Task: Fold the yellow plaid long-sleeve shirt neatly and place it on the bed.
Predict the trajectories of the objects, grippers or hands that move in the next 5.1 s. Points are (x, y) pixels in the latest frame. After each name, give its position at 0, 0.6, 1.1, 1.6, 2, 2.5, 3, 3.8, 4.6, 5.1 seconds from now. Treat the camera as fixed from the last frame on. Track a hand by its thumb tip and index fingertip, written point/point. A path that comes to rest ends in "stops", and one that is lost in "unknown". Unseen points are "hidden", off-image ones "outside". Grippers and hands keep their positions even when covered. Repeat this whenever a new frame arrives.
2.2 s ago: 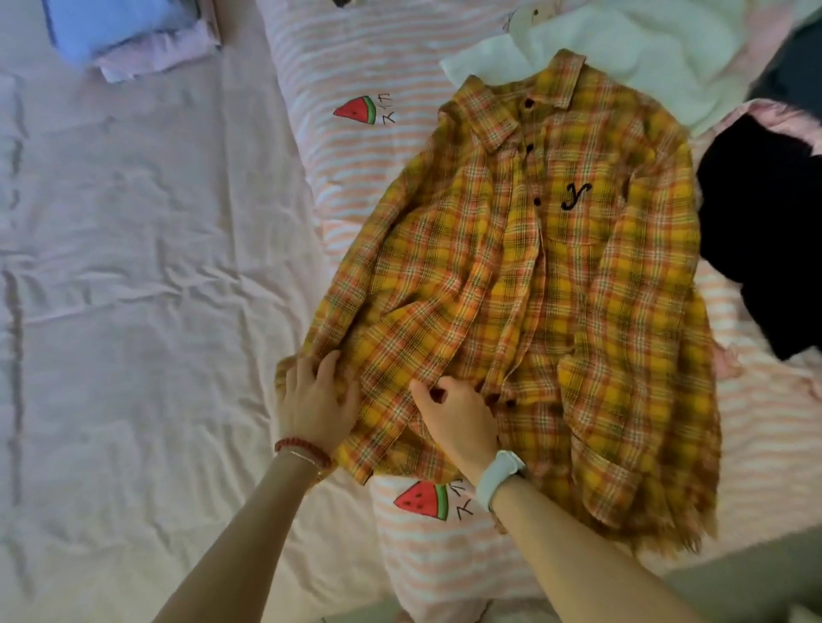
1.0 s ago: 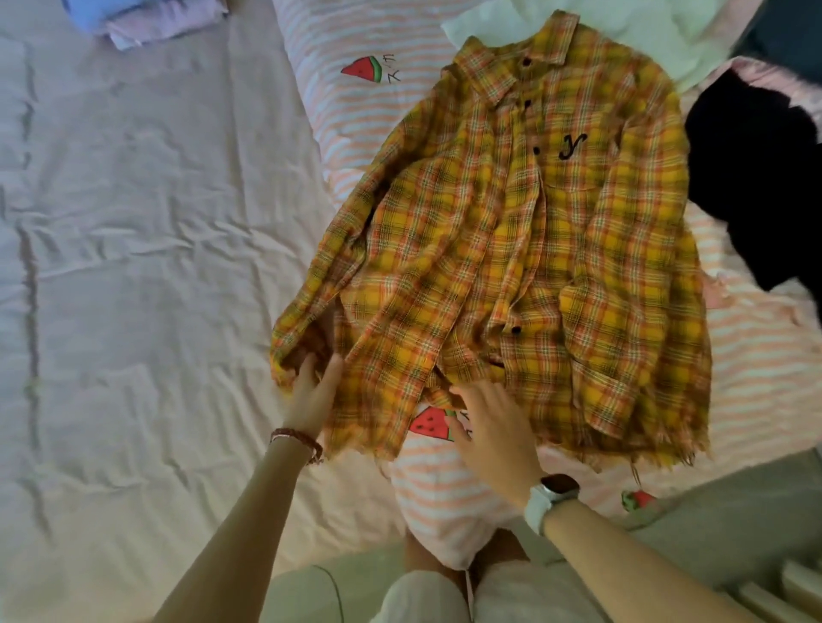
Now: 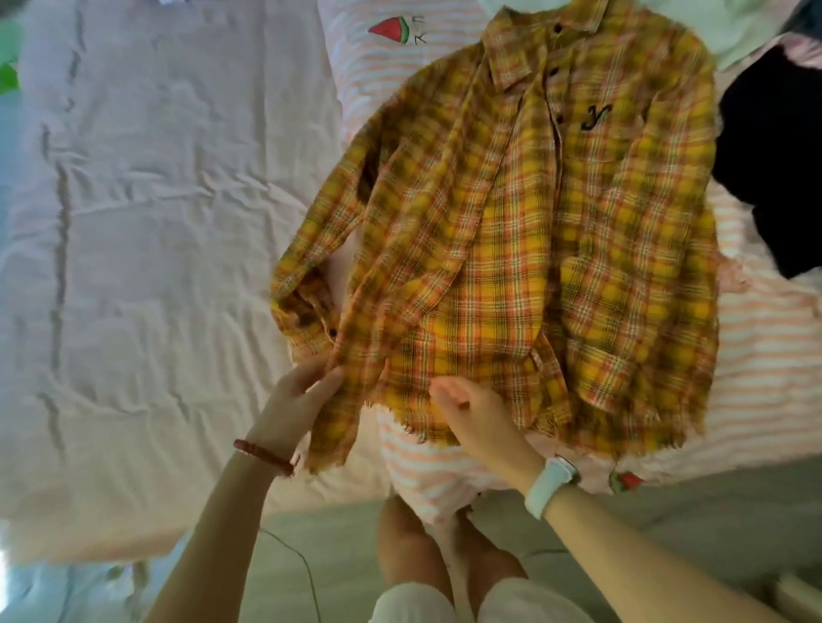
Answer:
yellow plaid long-sleeve shirt: (527, 221) (505, 227) (466, 212) (470, 227) (466, 250) (479, 245) (486, 251) (507, 265) (525, 265) (514, 279)
left hand: (345, 368)/(354, 364) (365, 320)/(372, 322) (275, 297)/(280, 310) (266, 319)/(284, 325) (265, 343)/(258, 343) (420, 405)/(433, 362) (445, 385)/(448, 368) (490, 468)/(525, 435) (499, 381)/(494, 410) (477, 417)/(459, 410)
right hand: (426, 382)/(423, 372) (404, 335)/(397, 349) (446, 274)/(436, 287) (405, 366)/(407, 370) (431, 405)/(429, 416) (518, 403)/(528, 400) (569, 451)/(562, 440) (658, 498)/(659, 506) (681, 415)/(665, 411) (681, 463)/(693, 454)

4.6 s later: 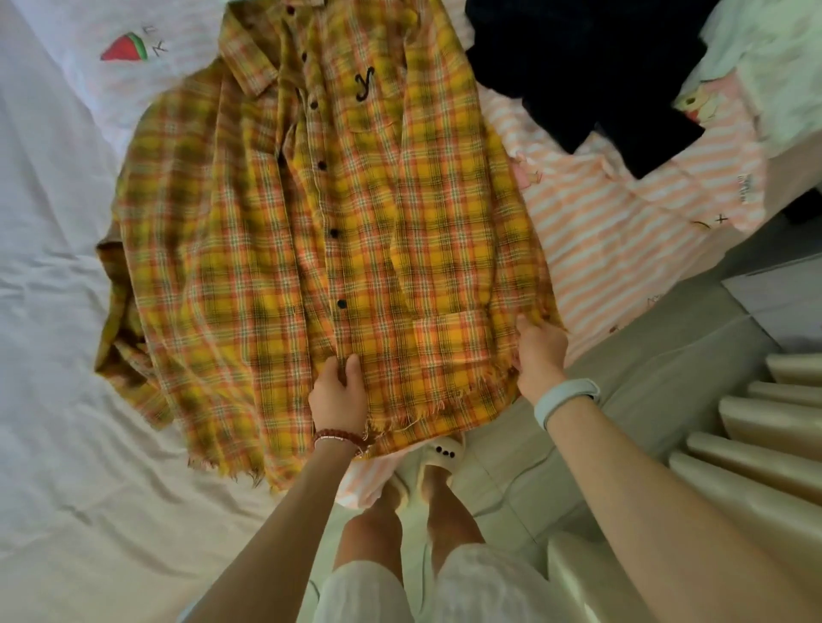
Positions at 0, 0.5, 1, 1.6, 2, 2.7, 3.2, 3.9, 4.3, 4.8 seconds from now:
yellow plaid long-sleeve shirt: (327, 238) (328, 255) (315, 235) (310, 231) (315, 183) (316, 165) (296, 173) (304, 206) (314, 218) (318, 220)
left hand: (352, 355)/(350, 385) (347, 397)/(332, 398) (314, 358)/(313, 346) (217, 182)/(222, 179) (241, 49)/(257, 32) (270, 33)/(272, 39) (253, 57)/(250, 62) (291, 142)/(289, 150) (328, 216)/(315, 183) (343, 259)/(327, 223)
right hand: (526, 313)/(516, 315) (540, 355)/(552, 341) (390, 306)/(383, 293) (285, 155)/(294, 155) (288, 51)/(278, 47) (290, 22)/(278, 6) (288, 165)/(295, 164) (314, 320)/(317, 333) (322, 369)/(340, 358) (395, 409)/(395, 410)

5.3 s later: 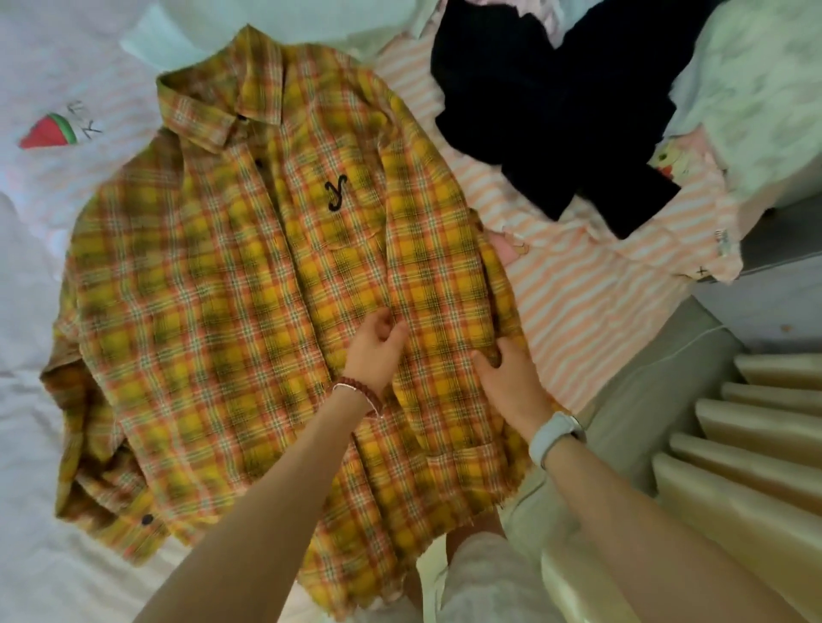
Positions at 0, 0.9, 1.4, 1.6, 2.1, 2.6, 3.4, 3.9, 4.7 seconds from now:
yellow plaid long-sleeve shirt: (295, 321) (399, 187) (396, 172) (403, 162) (391, 152) (306, 314) (268, 343) (285, 334) (260, 338)
left hand: (406, 315)/(389, 300) (490, 97)/(476, 90) (451, 110)/(442, 87) (448, 47)/(438, 59) (457, 33)/(451, 46) (204, 306)/(255, 332) (174, 412)/(174, 404) (108, 494)/(92, 502) (124, 473)/(99, 464)
right hand: (476, 344)/(491, 330) (727, 70)/(755, 50) (701, 62)/(696, 67) (736, 34)/(735, 48) (657, 25)/(645, 60) (242, 359)/(248, 337) (241, 425)/(244, 401) (185, 453)/(188, 408) (149, 436)/(140, 393)

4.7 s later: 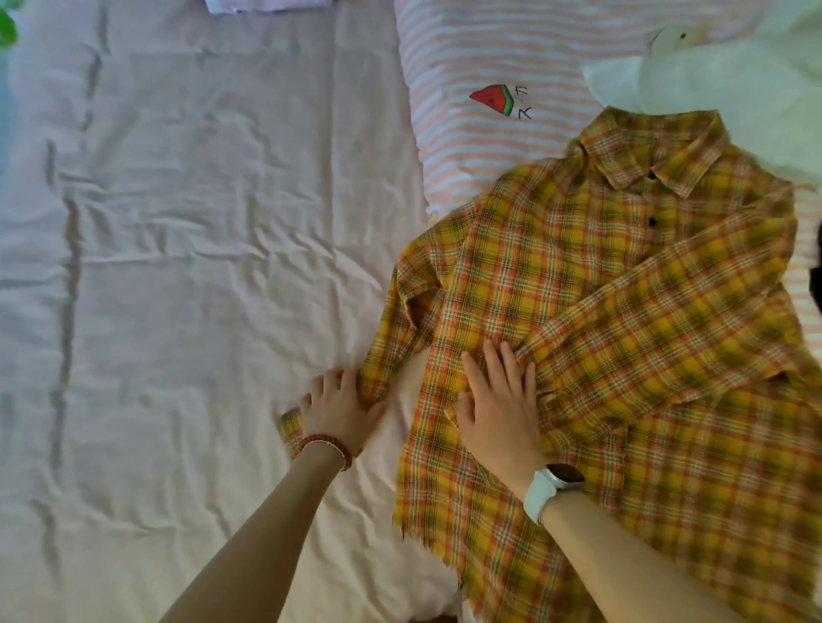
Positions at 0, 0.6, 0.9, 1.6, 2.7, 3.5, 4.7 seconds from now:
yellow plaid long-sleeve shirt: (616, 372) (614, 350) (591, 354) (557, 309) (611, 370) (634, 381) (640, 335)
left hand: (381, 391)/(353, 367) (234, 226)/(225, 206) (274, 327)/(264, 303) (179, 212)/(181, 230) (317, 321)/(322, 310) (615, 331)/(610, 288) (602, 175)/(592, 137)
right hand: (462, 386)/(464, 343) (437, 260)/(437, 222) (395, 215)/(394, 220) (368, 143)/(360, 138) (420, 304)/(411, 304) (774, 391)/(774, 408) (739, 220)/(729, 204)

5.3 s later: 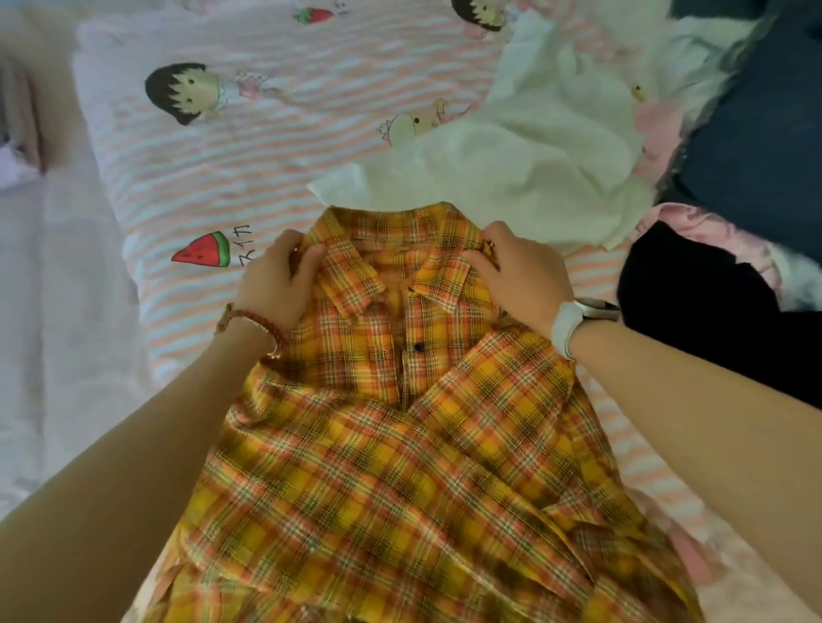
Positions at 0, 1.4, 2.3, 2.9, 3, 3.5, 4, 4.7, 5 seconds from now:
yellow plaid long-sleeve shirt: (405, 469) outside outside (460, 524) (460, 577) (442, 596) (451, 592) (440, 581) (437, 574)
left hand: (318, 242)/(306, 258) (257, 476)/(247, 493) (277, 479)/(255, 476) (219, 288)/(223, 281) (215, 410)/(219, 393) outside (135, 565)/(168, 571) (179, 436)/(179, 459) (69, 432)/(112, 442)
right hand: (462, 247)/(486, 244) (498, 469)/(504, 430) (544, 456)/(546, 422) (699, 306)/(717, 286) (697, 414)/(717, 393) outside (368, 589)/(360, 516) (324, 514)/(322, 450) (349, 509)/(344, 448)

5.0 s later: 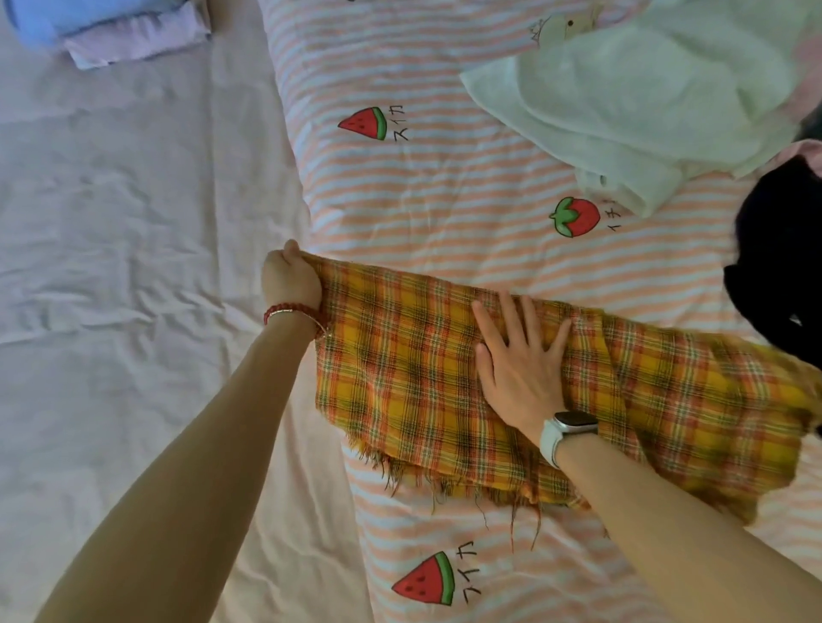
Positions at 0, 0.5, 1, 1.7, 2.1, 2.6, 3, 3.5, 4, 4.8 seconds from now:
yellow plaid long-sleeve shirt: (552, 396) (555, 402) (556, 405) (540, 395) (548, 394) (550, 395) (582, 402) (486, 382) (449, 371) (445, 377)
left hand: (281, 241)/(300, 261) (313, 360)/(326, 387) (407, 367)/(386, 335) (619, 415)/(580, 359) (693, 473)/(670, 411) (683, 471)/(658, 410) (650, 454)/(656, 398) (339, 345)/(366, 350) (411, 363)/(381, 357) (375, 274)/(373, 303)
right hand: (480, 345)/(479, 299) (481, 377)/(484, 335) (656, 385)/(649, 359) (820, 336)/(810, 338) (779, 425)/(770, 426) (761, 430)/(748, 426) (793, 428)/outside (403, 365)/(399, 313) (423, 452)/(444, 400) (440, 406)/(446, 355)

